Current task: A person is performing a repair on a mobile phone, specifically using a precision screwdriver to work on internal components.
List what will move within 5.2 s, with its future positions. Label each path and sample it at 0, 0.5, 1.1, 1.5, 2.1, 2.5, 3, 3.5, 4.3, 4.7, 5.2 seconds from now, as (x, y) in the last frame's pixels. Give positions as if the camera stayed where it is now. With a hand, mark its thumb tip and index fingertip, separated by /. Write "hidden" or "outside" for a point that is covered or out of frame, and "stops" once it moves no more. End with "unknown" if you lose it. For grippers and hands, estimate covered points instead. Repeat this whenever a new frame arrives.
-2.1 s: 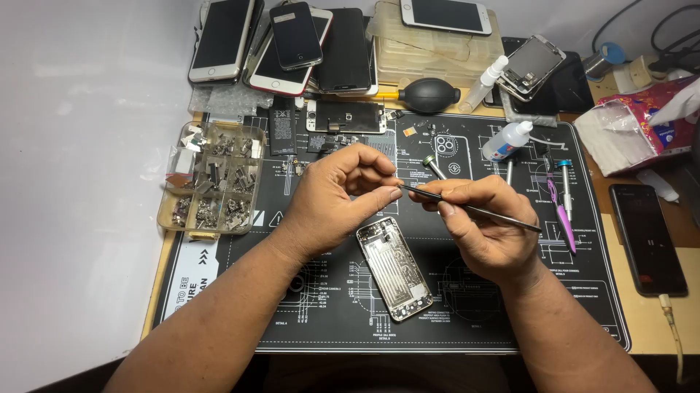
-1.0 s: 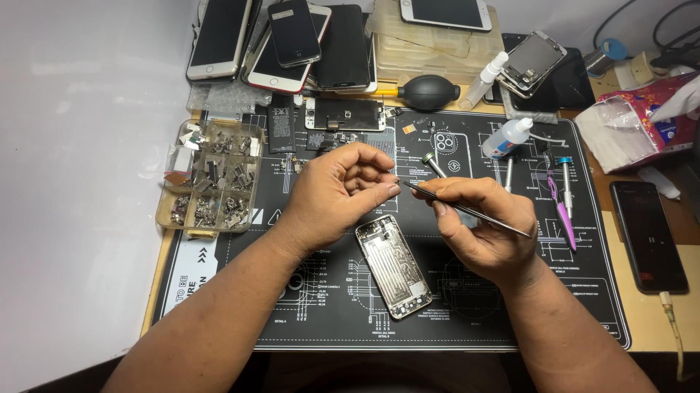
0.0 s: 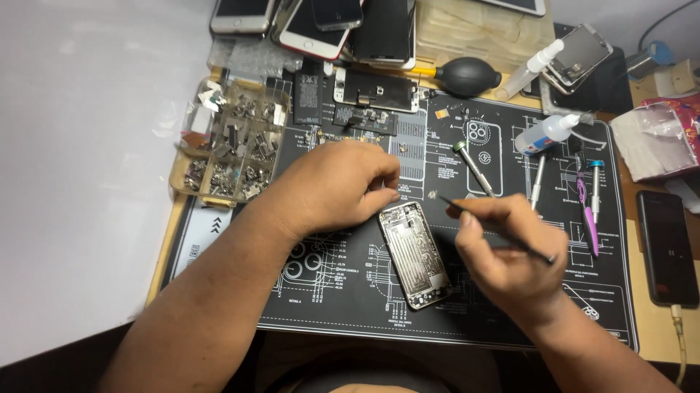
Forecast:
black tweezers: (498, 230) (461, 250) (449, 252) (446, 254) (448, 250) (458, 240) (463, 236) (460, 239) (466, 231) (472, 215) (445, 222)
tiny metal bracket: (433, 194) (413, 213) (409, 214) hidden hidden hidden hidden hidden hidden hidden hidden
left hand: (392, 195)/(387, 192) (385, 213)/(386, 215) (386, 214)/(387, 218) (391, 220)/(397, 224) (379, 216)/(391, 223) (385, 216)/(392, 221) (398, 215)/(394, 221) (387, 206)/(390, 204) (390, 217)/(398, 224) (391, 214)/(399, 222) (394, 227)/(393, 232)
right hand: (466, 219)/(468, 206) (436, 235)/(442, 230) (427, 234)/(432, 235) (429, 235)/(431, 235) (427, 235)/(434, 230) (431, 229)/(432, 222) (435, 226)/(436, 223) (434, 227)/(433, 224) (439, 224)/(443, 225) (445, 210)/(450, 216) (427, 223)/(431, 229)

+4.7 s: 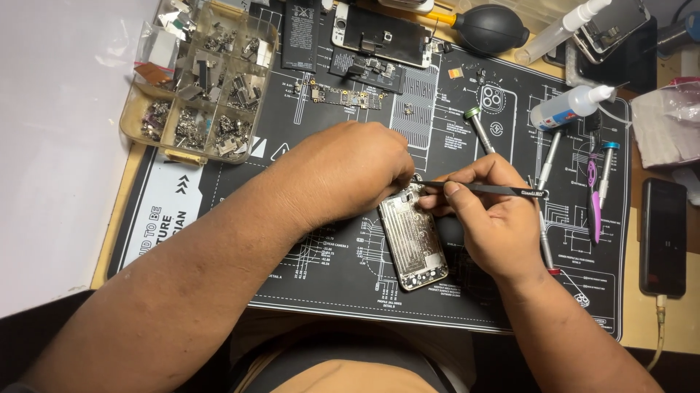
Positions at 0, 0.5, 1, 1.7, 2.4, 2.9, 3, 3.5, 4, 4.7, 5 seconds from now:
black tweezers: (481, 189) (449, 194) (441, 182) (440, 179) (437, 181) (436, 178) (436, 182) (432, 174) (436, 175) stops
left hand: (387, 183)/(395, 192) (390, 197)/(389, 203) (388, 194)/(397, 196) (373, 183)/(401, 152) (376, 186)/(404, 155) (376, 182)/(405, 150) (376, 183)/(405, 150) (387, 186)/(408, 153) (375, 189)/(402, 154) (377, 187)/(404, 153) (375, 181)/(403, 150)
right hand: (450, 182)/(455, 188) (428, 195)/(431, 201) (420, 189)/(426, 184) (418, 190)/(424, 190) (420, 188)/(421, 186) (422, 186)/(425, 184) (421, 184)/(425, 182) (424, 188)/(425, 194) (417, 188)/(420, 189) (417, 187)/(419, 190) (424, 182)/(419, 191)

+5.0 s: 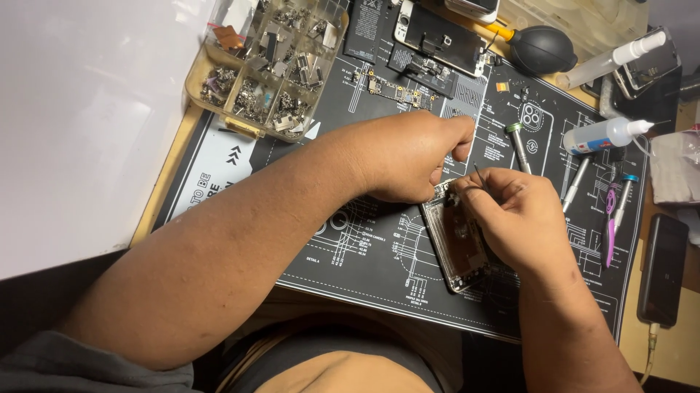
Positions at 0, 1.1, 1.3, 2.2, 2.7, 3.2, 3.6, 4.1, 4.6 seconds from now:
black tweezers: (482, 183) (480, 199) (478, 181) (478, 169) (480, 170) (478, 169) (481, 172) (597, 200) (591, 216)
left hand: (420, 181)/(454, 154) (449, 184)/(442, 155) (448, 185)/(443, 154) (455, 186)/(447, 158) (451, 180)/(457, 171) (440, 194)/(435, 198) (441, 189)/(432, 198) (428, 204)/(418, 204) (421, 235)/(423, 203)
right hand: (466, 188)/(458, 196) (477, 199)/(463, 188) (470, 191)/(471, 183) (458, 184)/(463, 189) (460, 185)/(465, 190) (461, 186)/(465, 189) (464, 187)/(467, 188) (594, 207)/(598, 188) (592, 230)/(601, 235)

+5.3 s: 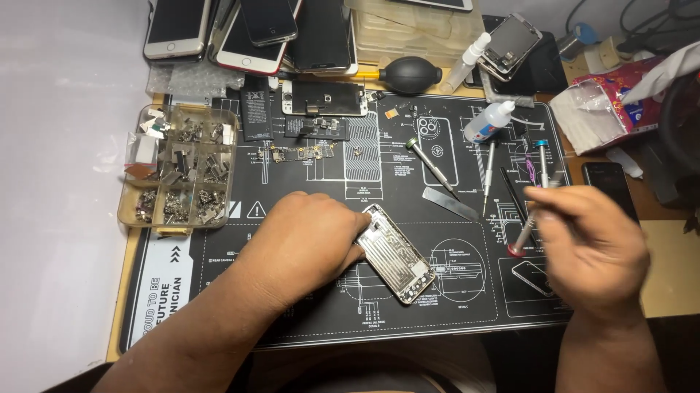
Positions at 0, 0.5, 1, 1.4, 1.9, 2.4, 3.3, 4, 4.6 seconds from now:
red-capped precision screwdriver: (532, 221) (557, 97) (489, 114) (476, 114) (477, 117) (476, 116) (472, 140) (415, 174) (417, 175)
left hand: (364, 248)/(348, 238) (362, 251)/(348, 237) (362, 252)/(349, 236) (362, 252)/(348, 237) (361, 254)/(347, 236) (361, 254)/(346, 237) (370, 244)/(346, 237) (365, 231)/(360, 220) (365, 225)/(362, 223)
right hand: (538, 208)/(531, 193) (508, 112)/(508, 94) (459, 123)/(455, 113) (454, 122)/(451, 116) (458, 121)/(454, 117) (455, 122)/(451, 125) (459, 156)/(451, 148) (401, 188)/(384, 189) (393, 189)/(383, 195)

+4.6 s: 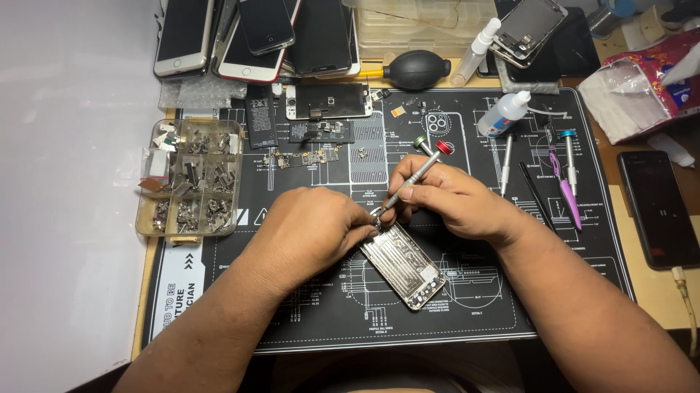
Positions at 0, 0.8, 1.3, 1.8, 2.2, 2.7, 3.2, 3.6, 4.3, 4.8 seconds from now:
red-capped precision screwdriver: (412, 180) (413, 179) (415, 179) (432, 166) (420, 181) (418, 182) (414, 187) (412, 194) (383, 197) (386, 198)
left hand: (368, 230)/(367, 227) (371, 231)/(369, 227) (371, 231)/(369, 225) (367, 233)/(365, 228) (364, 233)/(364, 227) (363, 233)/(365, 227) (365, 230)/(364, 226) (364, 230)/(365, 226) (371, 235)/(345, 241) (360, 233)/(346, 241)
right hand: (395, 192)/(386, 198) (394, 193)/(387, 199) (395, 193)/(388, 198) (415, 180)/(406, 183) (400, 193)/(400, 199) (398, 191)/(397, 197) (395, 197)/(394, 198) (397, 206)/(395, 200) (383, 211)/(394, 145) (376, 210)/(374, 172)

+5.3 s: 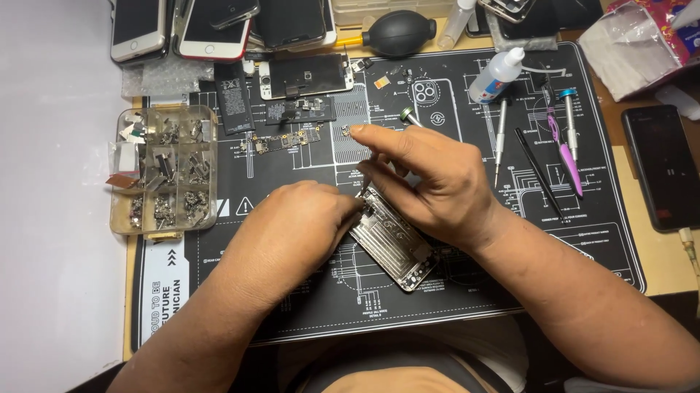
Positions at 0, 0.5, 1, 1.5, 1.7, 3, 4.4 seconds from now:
red-capped precision screwdriver: (367, 175) (368, 166) (492, 78) (482, 77) (475, 75) (449, 146) (444, 156)
open silver phone housing: (394, 240) (395, 240) (395, 239) (394, 239) (393, 239) (379, 246) (379, 246)
left hand: (348, 218)/(333, 231) (352, 216)/(332, 230) (360, 217)/(340, 223) (360, 218)/(364, 208) (358, 218)/(364, 207) (364, 172)/(359, 165) (362, 176)/(360, 172)
right hand: (362, 168)/(357, 131) (371, 186)/(356, 131) (465, 80)/(471, 78) (456, 86)/(454, 82) (454, 82)/(450, 79) (423, 167)/(424, 143) (422, 171)/(422, 151)

